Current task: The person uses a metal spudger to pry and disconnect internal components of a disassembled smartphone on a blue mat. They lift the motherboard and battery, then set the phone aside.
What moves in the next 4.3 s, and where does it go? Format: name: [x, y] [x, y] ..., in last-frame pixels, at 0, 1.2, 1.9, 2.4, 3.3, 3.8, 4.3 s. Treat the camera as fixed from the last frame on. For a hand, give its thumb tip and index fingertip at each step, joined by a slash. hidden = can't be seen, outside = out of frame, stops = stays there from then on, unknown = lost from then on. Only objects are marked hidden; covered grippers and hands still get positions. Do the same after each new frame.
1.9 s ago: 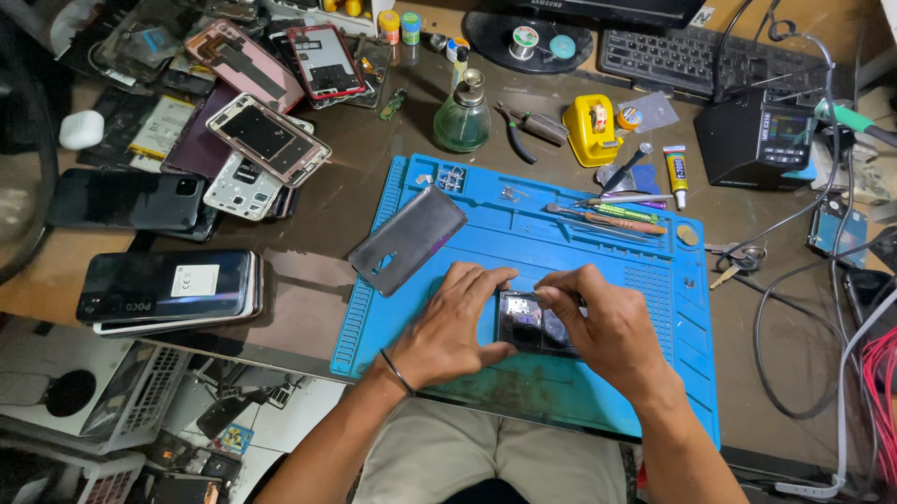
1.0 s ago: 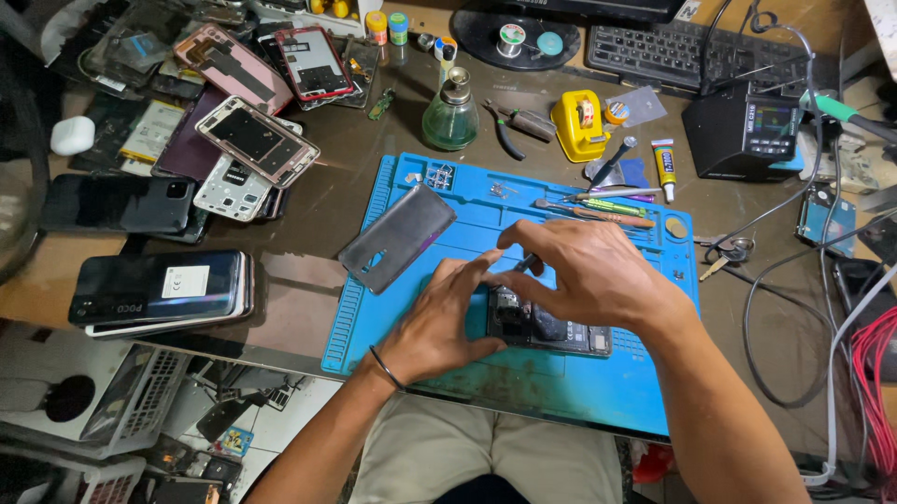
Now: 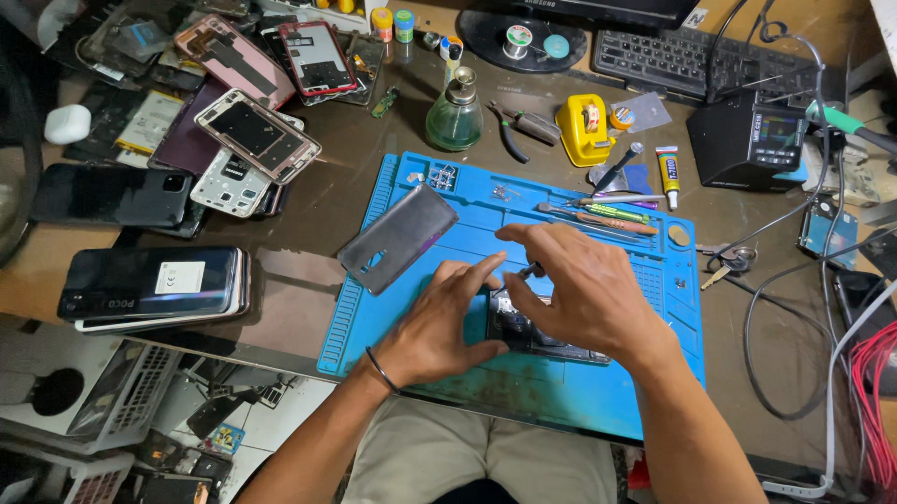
slim metal precision screwdriver: [528, 272] [542, 295] [541, 293] [540, 291] hidden hidden [545, 297]
left hand: [498, 354]/[501, 256] [491, 306]/[491, 300] [493, 296]/[473, 309] [488, 299]/[489, 297] [488, 288]/[489, 289] [492, 285]/[474, 308] [493, 298]/[492, 295]
right hand: [506, 280]/[498, 238] [542, 280]/[525, 257] [512, 284]/[506, 278] [519, 304]/[508, 264] [528, 286]/[508, 273] [525, 288]/[512, 266] [537, 289]/[520, 263]

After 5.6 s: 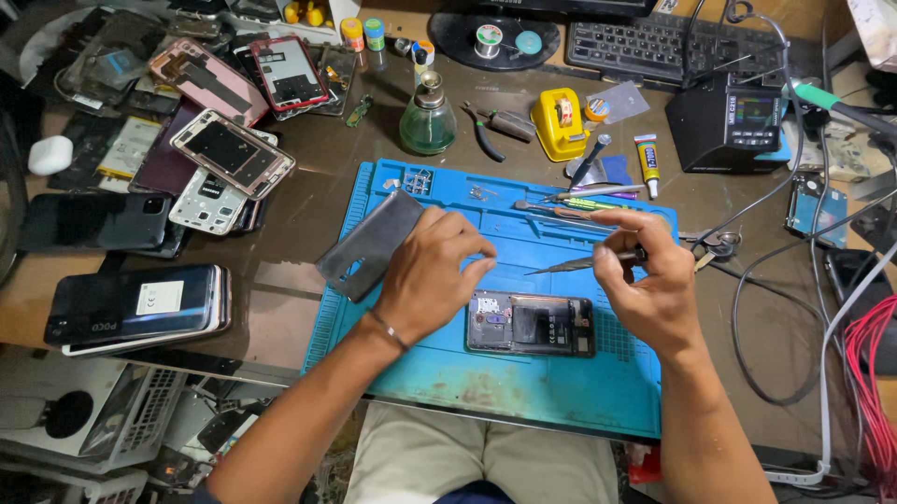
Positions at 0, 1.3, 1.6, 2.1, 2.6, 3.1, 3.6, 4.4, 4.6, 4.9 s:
slim metal precision screwdriver: [594, 260] [573, 294] [572, 295] [576, 282] [594, 279] [582, 284] [598, 270] [591, 264] [588, 258] [585, 258]
black motherboard cover with graphite flap: [499, 322] [499, 322] [498, 324] [499, 335] [441, 329] [439, 329] [422, 305] [513, 225] [512, 237] [506, 243]
left hand: [489, 262]/[491, 256] [495, 369]/[497, 291] [499, 360]/[503, 293] [491, 356]/[512, 293] [464, 352]/[484, 281] [463, 351]/[474, 279] [451, 338]/[446, 259] [536, 254]/[535, 177] [540, 263]/[539, 188] [532, 268]/[525, 196]
right hand: [600, 245]/[596, 215] [568, 298]/[554, 294] [566, 298]/[553, 293] [573, 291]/[571, 277] [584, 282]/[570, 269] [582, 294]/[572, 276] [597, 277]/[593, 262] [563, 270]/[570, 227] [554, 270]/[553, 231] [551, 278]/[545, 245]

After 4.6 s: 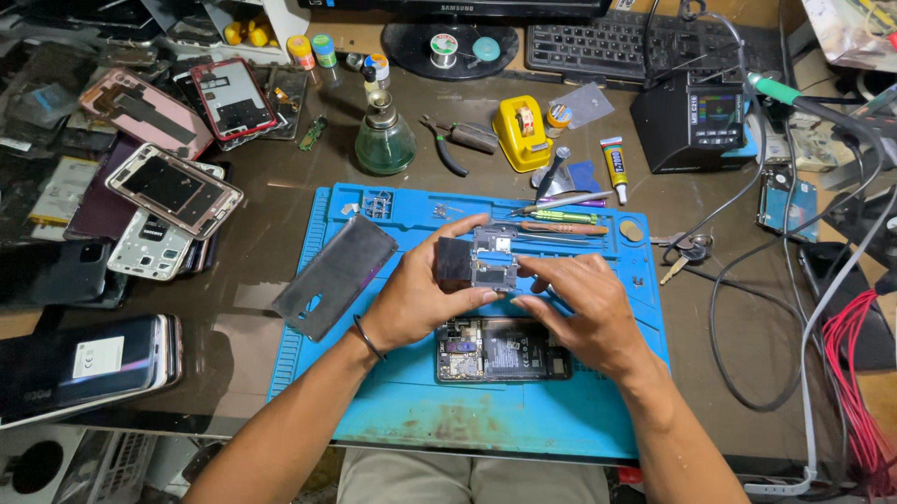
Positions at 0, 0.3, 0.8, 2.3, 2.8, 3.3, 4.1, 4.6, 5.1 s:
black motherboard cover with graphite flap: [475, 262] [467, 269] [319, 283] [349, 286] stops
left hand: [502, 292]/[497, 212] [493, 301]/[483, 222] [357, 313]/[329, 243] [442, 388]/[433, 346] [440, 388]/[428, 346] [437, 384]/[428, 346] [437, 385]/[424, 350] stops
right hand: [519, 297]/[515, 257] [517, 306]/[507, 272] [548, 276]/[548, 258] [558, 303]/[563, 285] [494, 353]/[486, 354] [497, 378]/[488, 379] [479, 342]/[485, 348] [484, 337]/[489, 337] [477, 336]/[492, 345]

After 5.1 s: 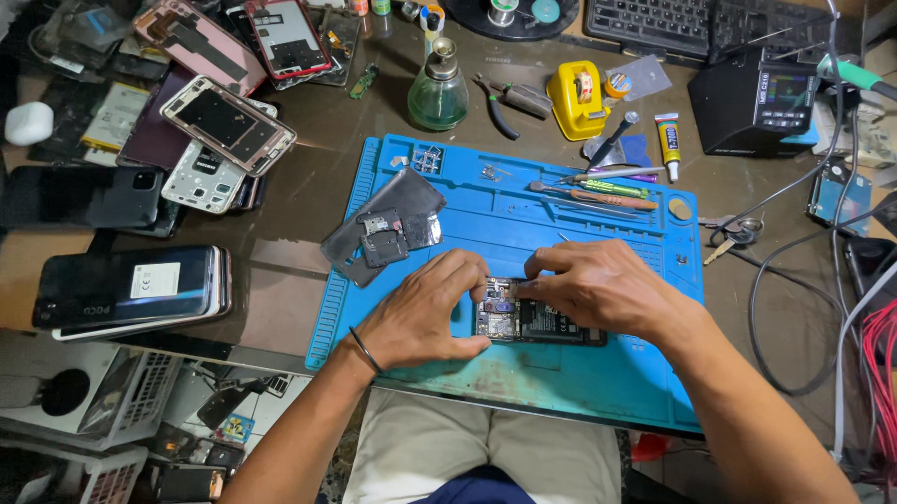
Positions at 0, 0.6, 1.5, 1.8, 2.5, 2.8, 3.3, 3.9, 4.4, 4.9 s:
opened smartphone with exposed battery: [540, 311] [544, 313] [545, 310] [541, 306] [544, 308] [558, 301] [566, 278] [518, 312] stops
slim metal precision screwdriver: [603, 265] [603, 265] [603, 265] [603, 265] [603, 265] [603, 265] [603, 265] [612, 271] [628, 263] [640, 271]
left hand: [486, 341]/[473, 303] [489, 341]/[474, 303] [490, 334]/[482, 302] [479, 327]/[478, 294] [487, 330]/[500, 276] [506, 317]/[543, 269] [522, 279]/[539, 199] [487, 353]/[503, 260] [491, 350]/[506, 266] [543, 350]/[529, 284]
right hand: [531, 293]/[543, 303] [526, 294]/[525, 299] [545, 308]/[543, 299] [634, 293]/[632, 278] [635, 301]/[640, 278] [576, 339]/[590, 266] [558, 342]/[597, 259] [622, 294]/[639, 294] [646, 284]/[654, 286] [651, 266]/[660, 264]

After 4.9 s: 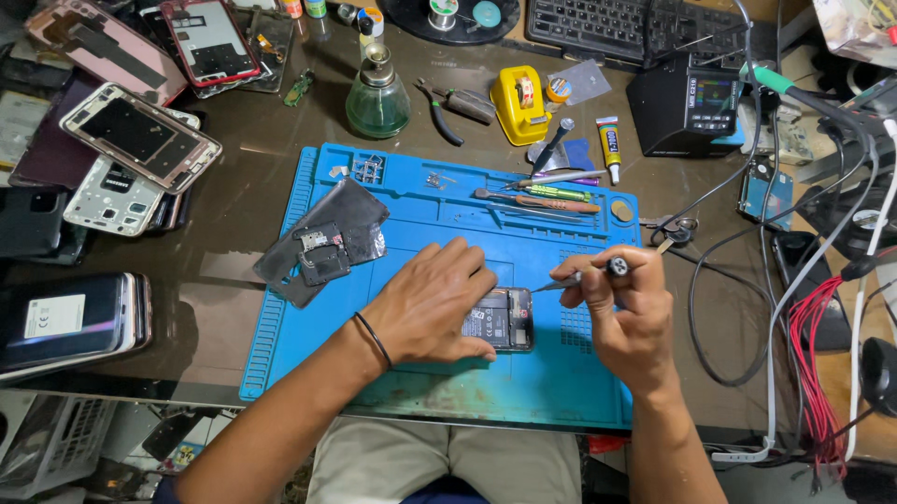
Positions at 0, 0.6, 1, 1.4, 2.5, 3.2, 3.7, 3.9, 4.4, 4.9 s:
slim metal precision screwdriver: [580, 277] [562, 281] [546, 279] [554, 282] [560, 290] [566, 286] [571, 288] [575, 289] [578, 293] [588, 287]
left hand: [491, 361]/[475, 294] [469, 362]/[457, 296] [472, 357]/[471, 294] [474, 358]/[489, 288] [504, 335]/[497, 293] [506, 323]/[501, 292] [511, 310]/[501, 295] [512, 312]/[505, 294] [514, 305]/[506, 301] [465, 238]/[448, 249]
right hand: [588, 273]/[597, 271] [556, 278]/[567, 273] [527, 277]/[547, 261] [534, 288]/[547, 262] [553, 303]/[547, 272] [551, 293]/[562, 248] [557, 295]/[571, 254] [560, 295]/[574, 253] [560, 297]/[574, 258] [574, 291]/[591, 256]

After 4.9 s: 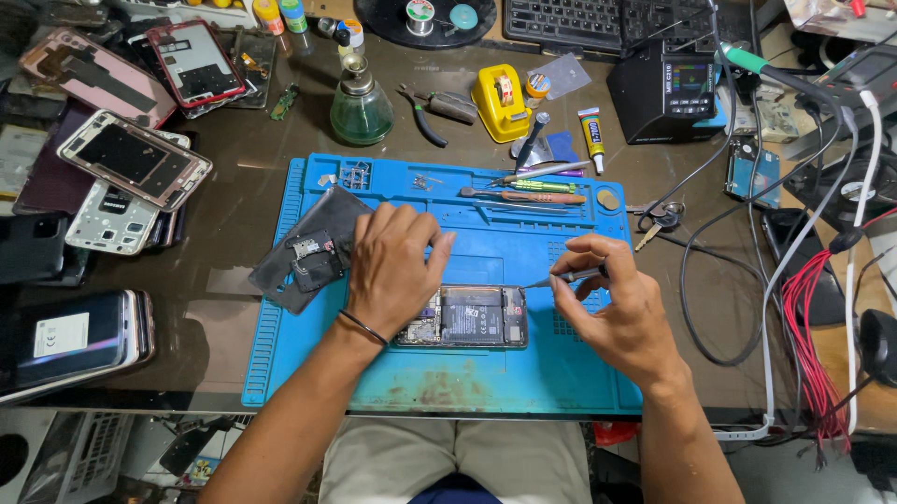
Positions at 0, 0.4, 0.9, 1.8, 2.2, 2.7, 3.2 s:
slim metal precision screwdriver: [572, 276] [555, 275] [559, 271] [549, 275] [553, 272] [558, 273] [570, 276]
left hand: [450, 236]/[435, 248] [432, 223]/[433, 226] [446, 218]/[442, 213] [439, 214]/[439, 210] [475, 254]/[472, 250] [505, 306]/[495, 286] [508, 298]/[504, 280]
right hand: [558, 280]/[571, 245] [531, 275]/[551, 262] [540, 269]/[559, 252] [540, 267]/[517, 237] [536, 277]/[528, 221] [550, 279]/[546, 220] [562, 279]/[577, 218]

